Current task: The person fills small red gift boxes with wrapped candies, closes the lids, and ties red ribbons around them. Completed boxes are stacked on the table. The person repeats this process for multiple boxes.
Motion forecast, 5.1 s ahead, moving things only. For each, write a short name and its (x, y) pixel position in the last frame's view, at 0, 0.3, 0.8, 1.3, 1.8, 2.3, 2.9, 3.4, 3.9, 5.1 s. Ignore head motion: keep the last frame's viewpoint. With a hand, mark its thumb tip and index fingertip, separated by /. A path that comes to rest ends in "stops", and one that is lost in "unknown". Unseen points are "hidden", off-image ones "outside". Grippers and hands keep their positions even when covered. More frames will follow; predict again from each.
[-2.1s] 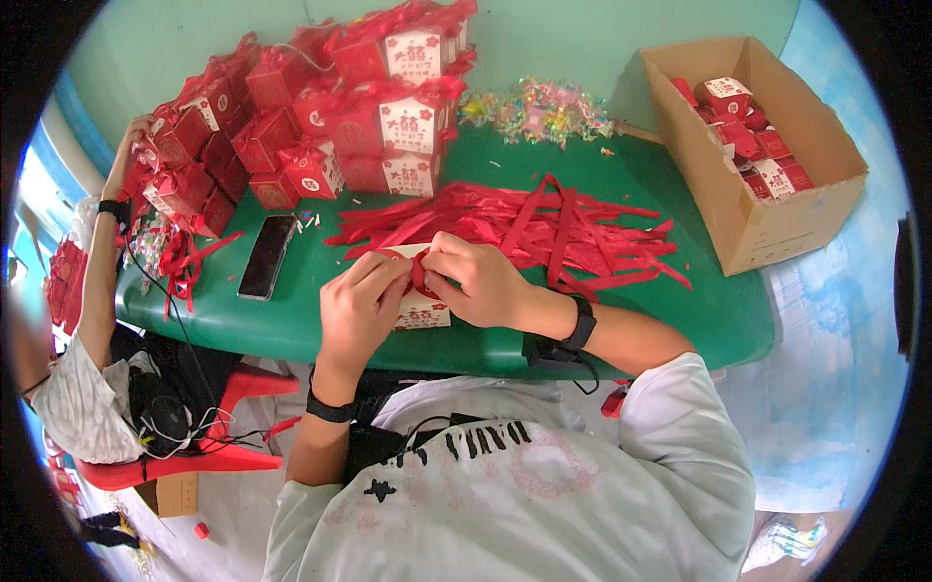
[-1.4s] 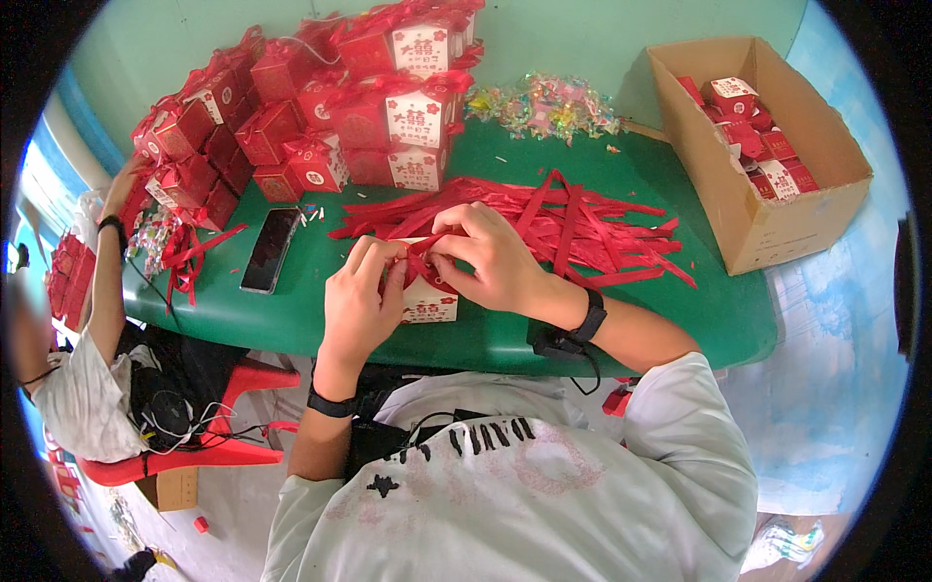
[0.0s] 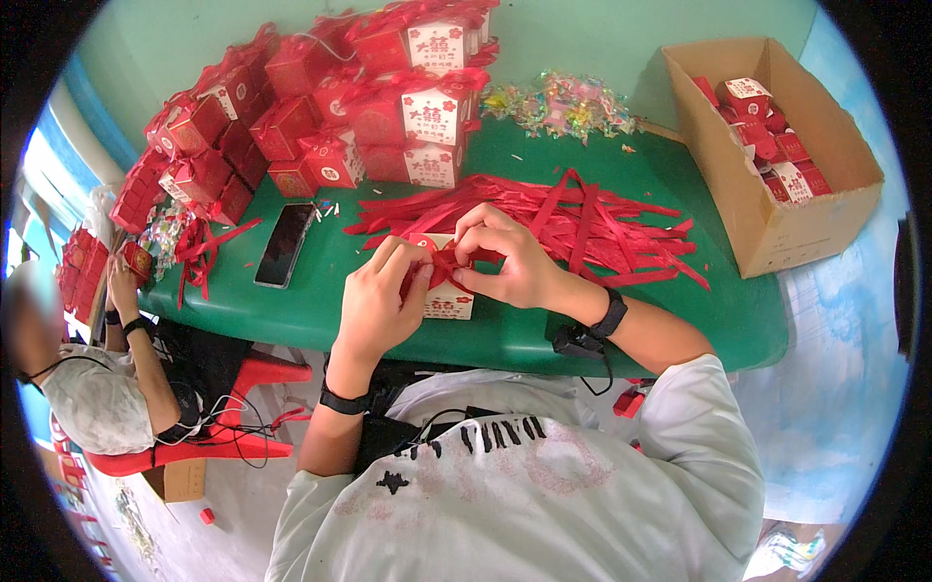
red ribbon: (443, 263) (445, 264) (443, 259) (440, 265) (444, 270) (439, 263) (440, 263) (441, 263) (439, 263) (460, 252)
left hand: (426, 267)/(423, 262) (422, 272)/(421, 264) (398, 272)/(396, 266) (405, 255)/(408, 258) (402, 261)/(405, 263) (392, 258)/(396, 260) (394, 253)/(397, 254) (392, 265)/(393, 263) (329, 271)/(331, 264) (391, 470)/(361, 429)
right hand: (459, 278)/(465, 264) (464, 274)/(471, 262) (485, 244)/(493, 237) (467, 235)/(475, 235) (469, 235)/(478, 235) (471, 243)/(474, 239) (474, 251)/(477, 241) (479, 256)/(480, 243) (472, 248)/(468, 231) (491, 223)/(485, 228)

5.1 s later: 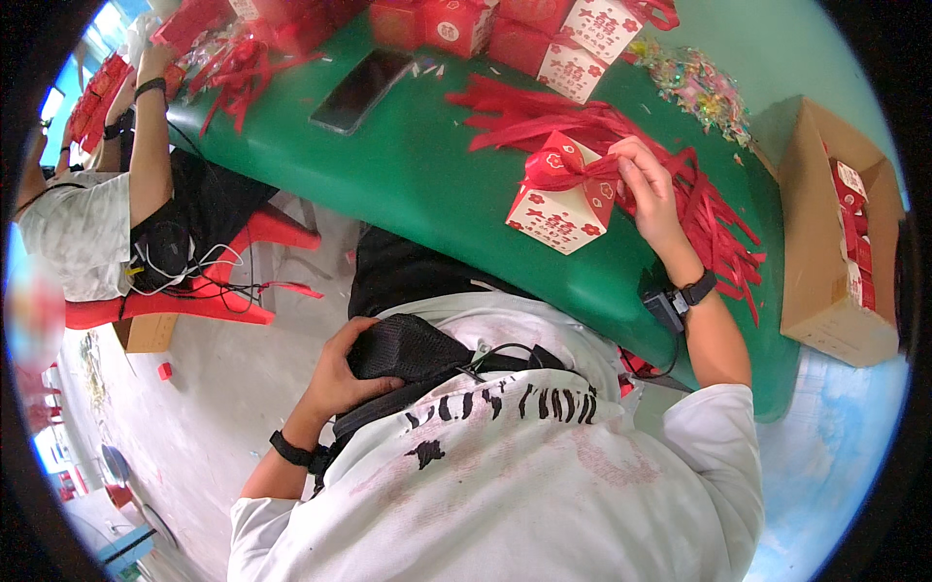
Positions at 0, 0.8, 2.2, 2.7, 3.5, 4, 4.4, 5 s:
left hand: (397, 384)/(376, 325) (402, 388)/(378, 335) (405, 385)/(377, 336) (400, 387)/(384, 326) (399, 344)/(404, 313) (404, 332)/(401, 333) (403, 338)/(400, 333) (414, 376)/(396, 320)
right hand: (618, 159)/(607, 160) (622, 158)/(611, 161) (625, 157)/(618, 162) (688, 154)/(680, 138) (427, 351)/(435, 330) (427, 328)/(449, 321) (424, 334)/(446, 327) (426, 371)/(437, 346)

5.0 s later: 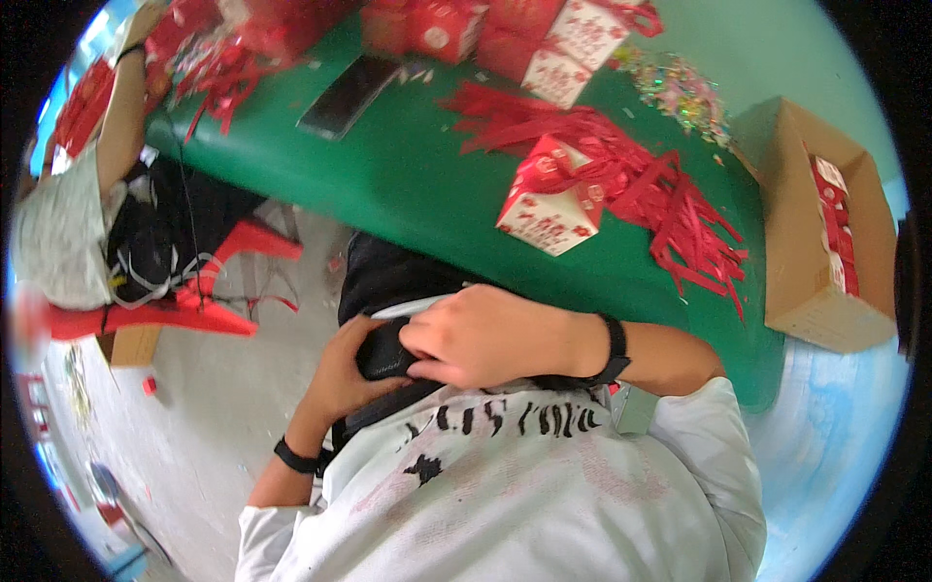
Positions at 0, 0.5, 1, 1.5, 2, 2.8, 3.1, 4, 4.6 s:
red and white gift box: (553, 198) (553, 198) (553, 198) (548, 193) (514, 61) outside outside stops
red ribbon: (568, 175) (568, 175) (568, 175) (568, 172) (543, 30) outside stops
left hand: (405, 382)/(385, 326) (369, 375)/(356, 319) (361, 248)/(372, 207) (552, 237)/(572, 132) (501, 82)/(527, 5) outside (478, 17)/outside (431, 156)/(435, 143) (431, 156)/(434, 140)
right hand: (420, 375)/(430, 350) (423, 366)/(435, 346) (617, 193)/(625, 154) (568, 232)/(587, 142) (618, 157)/(619, 117) (580, 180)/(572, 171) (584, 167)/(582, 158) (808, 195)/(809, 197) (825, 187)/(832, 196)

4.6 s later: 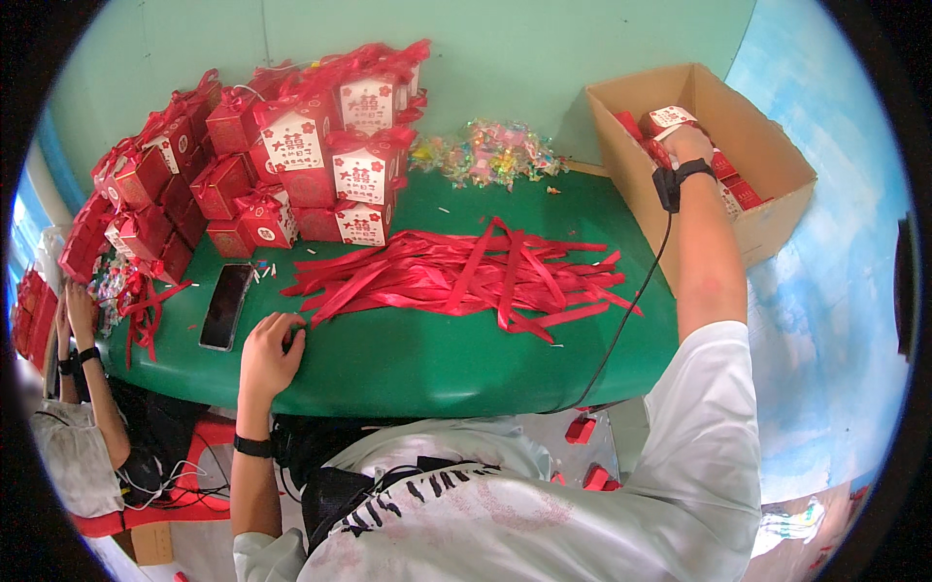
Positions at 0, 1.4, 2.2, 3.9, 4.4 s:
left hand: (299, 336)/(296, 322) (330, 318)/(331, 326) (384, 391)/(357, 302) (387, 370)/(359, 300) (387, 363)/(360, 294)
right hand: (666, 135)/(680, 136) (395, 317)/(389, 285) (427, 212)/(425, 205) (510, 177)/(536, 162) (535, 161)/(543, 154)

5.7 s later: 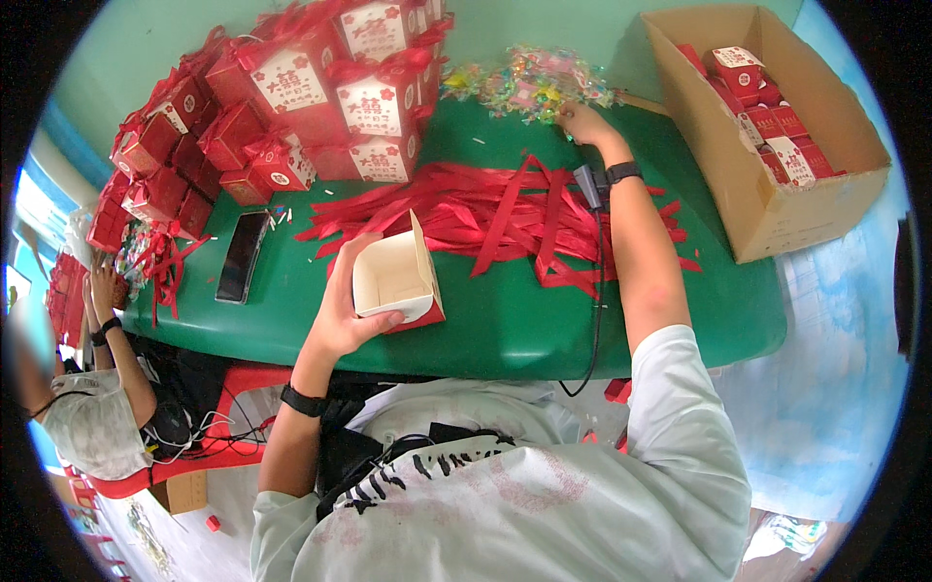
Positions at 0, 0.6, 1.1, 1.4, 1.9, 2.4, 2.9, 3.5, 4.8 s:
handful of wrapped candies: (568, 119) (432, 119) (391, 247) (405, 280) stops
handful of wrapped candies: hidden hidden hidden hidden hidden hidden (520, 149) (508, 141) (387, 192)
right hand: (556, 116)/(560, 115) (392, 138)/(390, 130) (350, 230)/(337, 204) (352, 225)/(320, 222) (491, 66)/(487, 65) (517, 130)/(530, 112) (512, 135)/(516, 108) (511, 152)/(505, 133) (389, 215)/(365, 192)

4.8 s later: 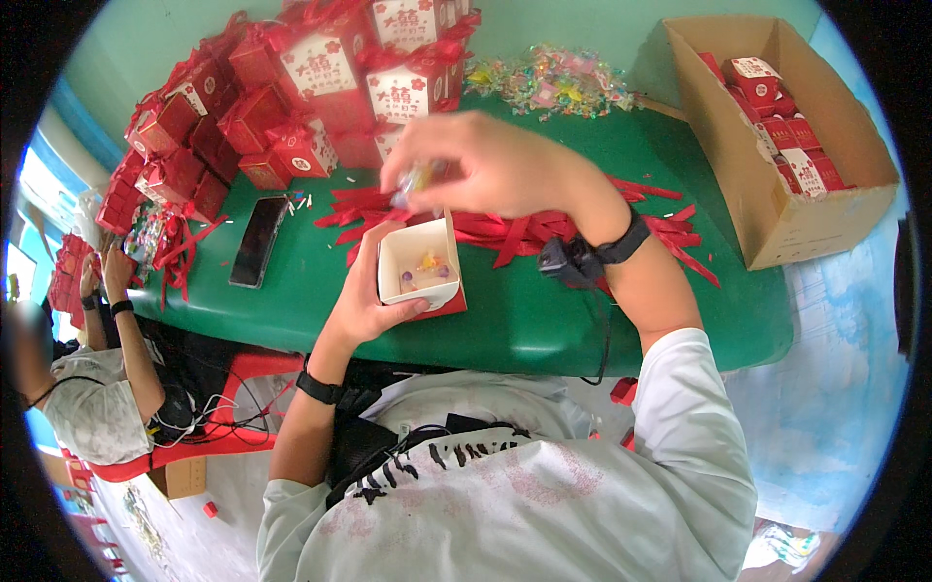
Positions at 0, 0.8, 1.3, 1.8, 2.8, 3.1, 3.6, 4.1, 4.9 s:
handful of wrapped candies: (415, 180) (422, 262) (428, 275) stops
pink wrapped candies: hidden hidden hidden (544, 108) (486, 60) (416, 181) (430, 248) (435, 267) (435, 268)
right hand: (416, 204)/(393, 180) (419, 251)/(395, 227) (490, 85)/(486, 71) (546, 119)/(541, 93) (484, 80)/(473, 51) (424, 199)/(401, 164) (412, 224)/(395, 205) (498, 78)/(489, 77) (544, 123)/(545, 110)

